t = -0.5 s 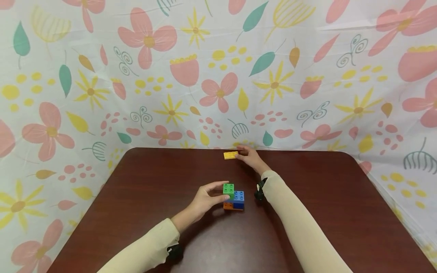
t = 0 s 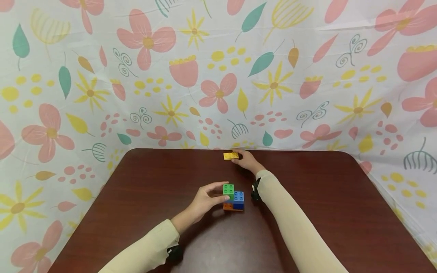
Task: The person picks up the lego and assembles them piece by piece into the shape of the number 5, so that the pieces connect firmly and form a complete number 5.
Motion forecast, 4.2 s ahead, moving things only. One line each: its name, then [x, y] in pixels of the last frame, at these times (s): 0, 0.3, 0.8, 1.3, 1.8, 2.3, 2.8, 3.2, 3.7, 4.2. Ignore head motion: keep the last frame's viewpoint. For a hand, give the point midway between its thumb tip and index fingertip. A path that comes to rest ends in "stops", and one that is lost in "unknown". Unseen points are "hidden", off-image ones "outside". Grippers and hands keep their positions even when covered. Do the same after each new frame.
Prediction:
flat yellow lego brick: [231, 156] [232, 156] [231, 158] [230, 158] [228, 156] [230, 155] [235, 155] [237, 159] [238, 167] [235, 181]
right hand: [239, 155] [242, 156] [241, 159] [241, 159] [239, 157] [241, 156] [245, 156] [247, 161] [249, 169] [246, 183]

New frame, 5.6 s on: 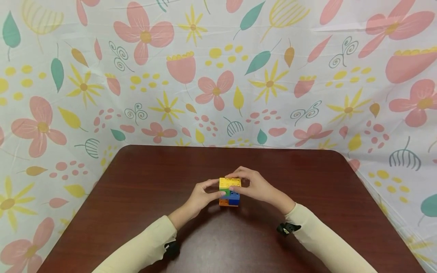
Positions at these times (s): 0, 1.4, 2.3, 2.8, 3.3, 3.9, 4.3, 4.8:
flat yellow lego brick: [230, 183] [229, 183] [231, 184] [231, 184] [231, 183] [228, 167] [227, 160] [226, 159]
green, blue and orange lego stack: [229, 196] [229, 196] [230, 197] [230, 197] [230, 197] [229, 185] [229, 180] [227, 177]
left hand: [231, 185] [230, 185] [232, 185] [232, 183] [231, 182] [228, 168] [228, 161] [226, 159]
right hand: [235, 184] [234, 188] [247, 187] [242, 196] [242, 196] [244, 187] [245, 182] [243, 180]

